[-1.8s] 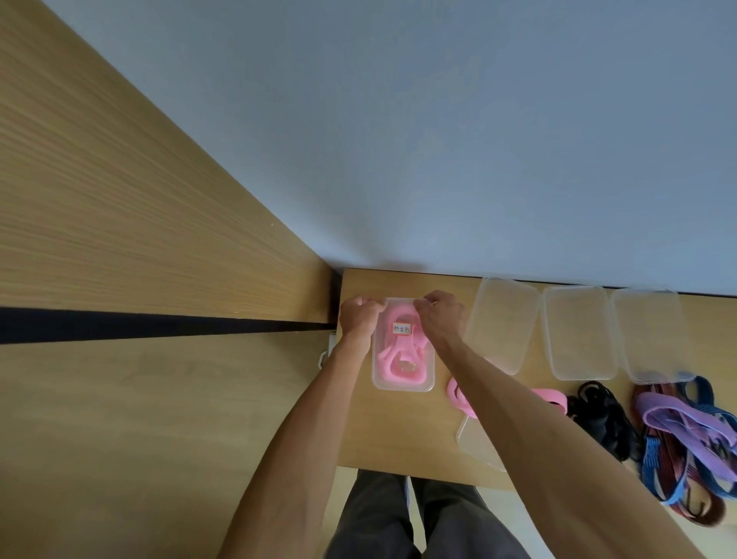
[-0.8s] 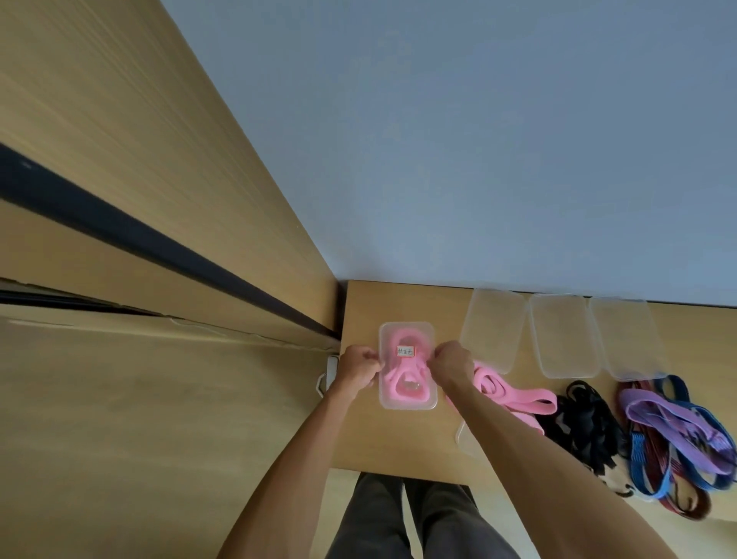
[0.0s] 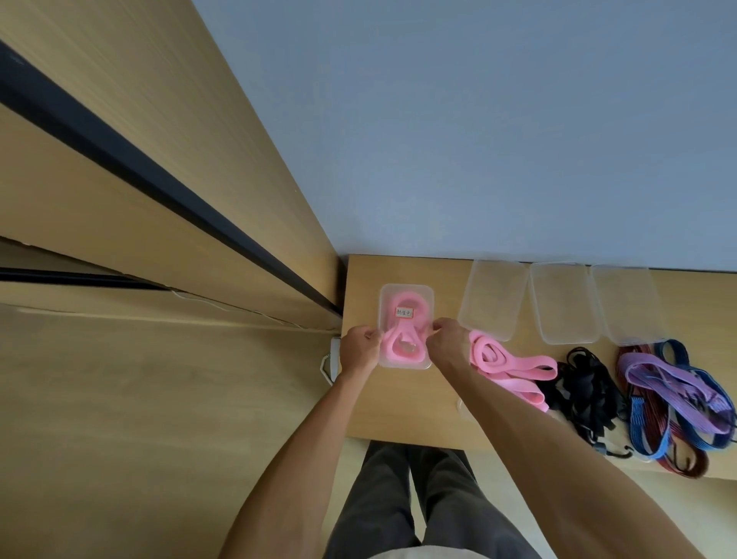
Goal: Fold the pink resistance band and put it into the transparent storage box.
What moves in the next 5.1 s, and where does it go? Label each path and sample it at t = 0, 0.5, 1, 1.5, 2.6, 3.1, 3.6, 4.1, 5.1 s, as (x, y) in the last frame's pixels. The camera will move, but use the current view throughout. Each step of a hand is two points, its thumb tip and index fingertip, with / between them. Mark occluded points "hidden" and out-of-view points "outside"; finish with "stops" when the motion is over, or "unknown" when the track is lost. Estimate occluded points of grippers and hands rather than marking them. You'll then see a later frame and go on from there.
clear lidded box of pink bands: (405, 326) (406, 309) (411, 291) (418, 304) stops
pink resistance band: (504, 361) (504, 361) (504, 361) (492, 358) (531, 344) (595, 287) (595, 305) (558, 277) (549, 283)
left hand: (375, 337)/(375, 347) (402, 335)/(379, 295) (405, 309)/(405, 298) (473, 366)/(476, 374) (559, 357)/(556, 353) (620, 276)/(604, 275) (635, 310)/(666, 301) (573, 340)/(556, 323) (598, 321)/(578, 287)
right hand: (437, 341)/(432, 331) (420, 335)/(420, 300) (448, 325)/(443, 301) (537, 378)/(520, 367) (570, 356)/(561, 331) (714, 286)/(716, 273) (685, 274)/(682, 290) (641, 277)/(611, 280) (648, 315)/(572, 337)

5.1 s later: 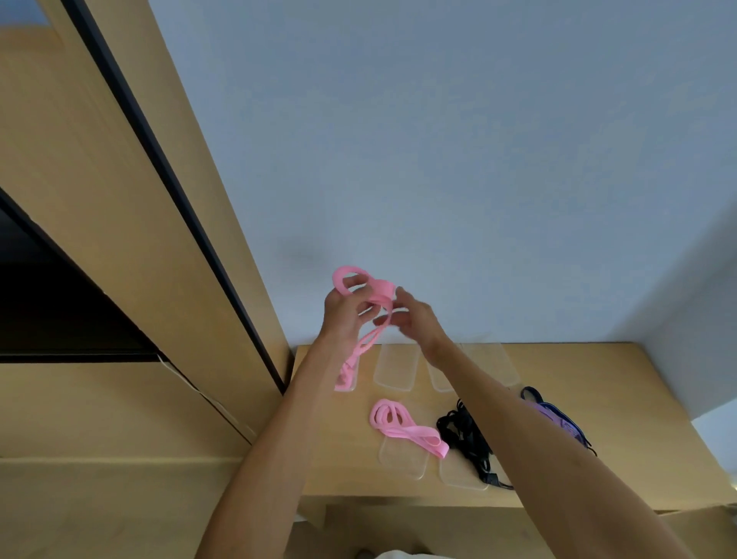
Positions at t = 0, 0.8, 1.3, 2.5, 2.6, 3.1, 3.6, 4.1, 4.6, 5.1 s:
pink resistance band: (373, 295) (358, 307) (364, 298) (386, 327) (387, 330) (394, 327) (399, 346) (395, 350) (391, 357) (390, 361)
left hand: (375, 291)/(369, 281) (331, 291)/(335, 299) (356, 285)/(365, 304) (359, 343)/(365, 330) (366, 340)/(367, 327) (388, 324)/(382, 328) (394, 342)/(393, 343) (389, 351)/(392, 351) (382, 351)/(385, 352) (384, 370)/(382, 370)
right hand: (398, 290)/(379, 311) (397, 306)/(394, 295) (371, 284)/(367, 294) (414, 298)/(403, 307) (413, 295)/(401, 304) (402, 311)/(401, 314) (406, 341)/(409, 332) (405, 351)/(404, 346) (404, 359)/(399, 353) (404, 381)/(396, 383)

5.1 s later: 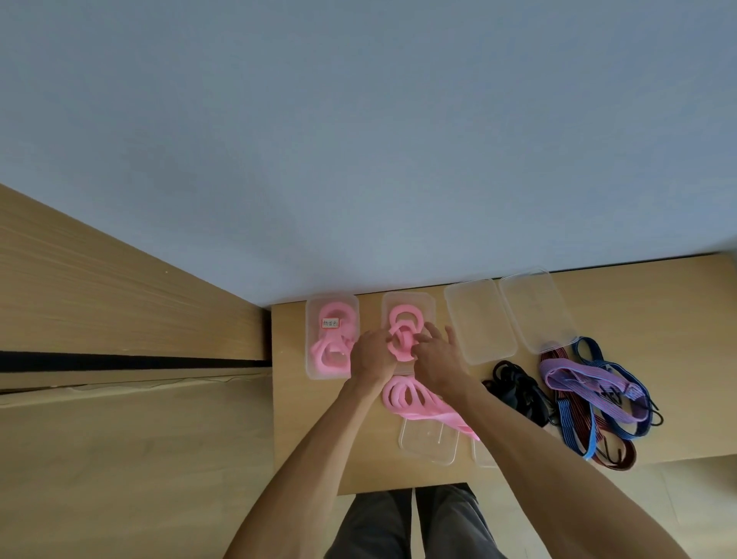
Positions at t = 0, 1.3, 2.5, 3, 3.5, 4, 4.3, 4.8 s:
pink resistance band: (424, 406) (422, 398) (431, 401) (443, 408) (448, 407) (406, 392) (391, 382) (411, 412)
left hand: (398, 348)/(394, 345) (420, 395)/(423, 400) (401, 406)/(402, 403) (445, 419)/(450, 402) (450, 426)/(459, 419) (393, 420)/(393, 404) (321, 421)/(329, 407) (404, 425)/(385, 401)
right hand: (426, 361)/(415, 357) (431, 422)/(430, 391) (458, 399)/(458, 412) (473, 398)/(477, 414) (466, 397)/(476, 401) (472, 390)/(491, 421) (470, 381)/(483, 406) (407, 407)/(401, 442)

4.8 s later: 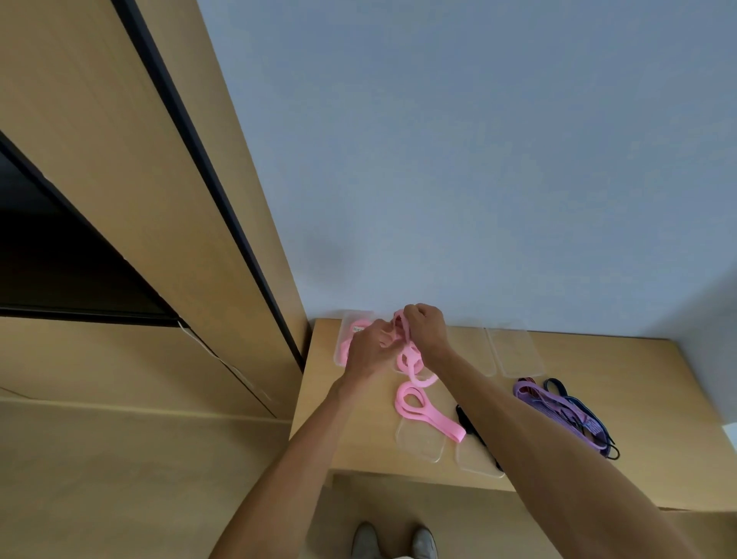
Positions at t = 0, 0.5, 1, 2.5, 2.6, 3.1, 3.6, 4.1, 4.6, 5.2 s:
pink resistance band: (409, 353) (404, 339) (374, 331) (378, 328) (380, 329) (401, 347) (412, 352) stops
left hand: (404, 340)/(395, 331) (391, 331)/(403, 331) (356, 313)/(360, 309) (377, 328)/(367, 315) (371, 331)/(360, 315) (379, 347)/(383, 348) (407, 355)/(407, 344) (413, 343)/(404, 337) (408, 336)/(405, 331) (397, 344)/(407, 341)
right hand: (408, 317)/(402, 330) (429, 307)/(413, 323) (404, 348)/(397, 355) (381, 316)/(382, 333) (391, 324)/(395, 343) (434, 322)/(424, 327) (423, 337)/(418, 333) (417, 335)/(428, 320) (417, 338)/(422, 324) (412, 349)/(416, 343)

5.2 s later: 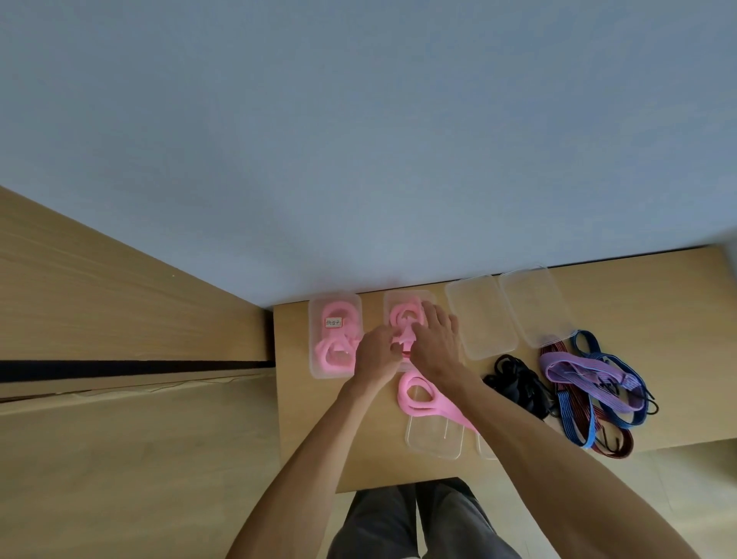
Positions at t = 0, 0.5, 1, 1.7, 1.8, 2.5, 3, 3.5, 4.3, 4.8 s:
pink resistance band: (436, 403) (436, 403) (420, 393) (460, 401) (457, 400) (446, 393) (379, 348) (418, 373) (348, 362) (371, 367)
left hand: (391, 343)/(402, 332) (390, 362)/(399, 357) (411, 410)/(419, 396) (457, 415)/(454, 395) (451, 413)/(455, 396) (455, 415)/(436, 403) (320, 391)/(305, 369) (428, 432)/(400, 372) (274, 367)/(286, 360) (327, 371)/(333, 374)
right hand: (410, 343)/(413, 330) (451, 357)/(439, 347) (440, 413)/(432, 399) (489, 385)/(477, 378) (496, 385)/(482, 383) (471, 406)/(477, 421) (444, 346)/(431, 358) (413, 351)/(407, 361) (435, 413)/(425, 406) (431, 402)/(423, 378)

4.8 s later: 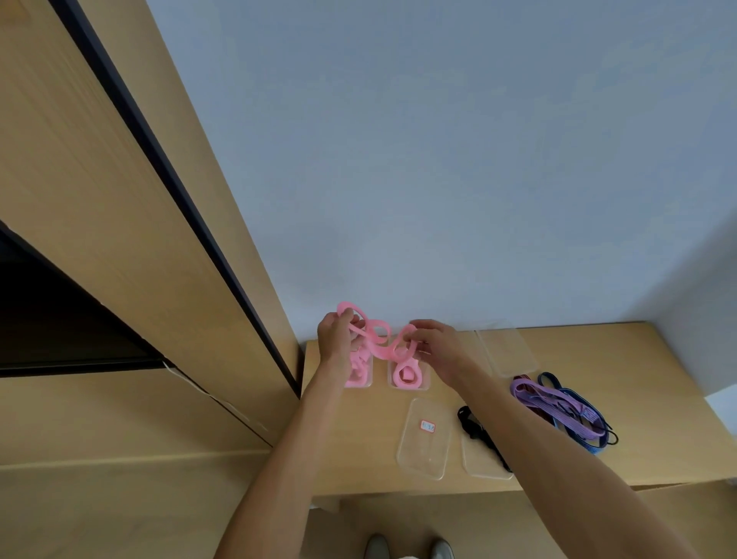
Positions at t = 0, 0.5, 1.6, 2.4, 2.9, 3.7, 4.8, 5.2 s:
pink resistance band: (377, 335) (398, 318) (408, 335) (426, 345) (415, 355) (404, 354) (407, 360) (407, 360)
left hand: (351, 317)/(354, 319) (385, 321)/(403, 326) (391, 329)/(391, 324) (432, 357)/(418, 352) (408, 354)/(406, 349) (396, 360)/(397, 356) (399, 362)/(398, 365) (410, 417)/(407, 419)
right hand: (411, 341)/(407, 331) (398, 293)/(396, 319) (451, 325)/(438, 328) (446, 314)/(435, 327) (422, 358)/(420, 342) (408, 363)/(406, 348) (443, 376)/(438, 377) (441, 420)/(449, 427)

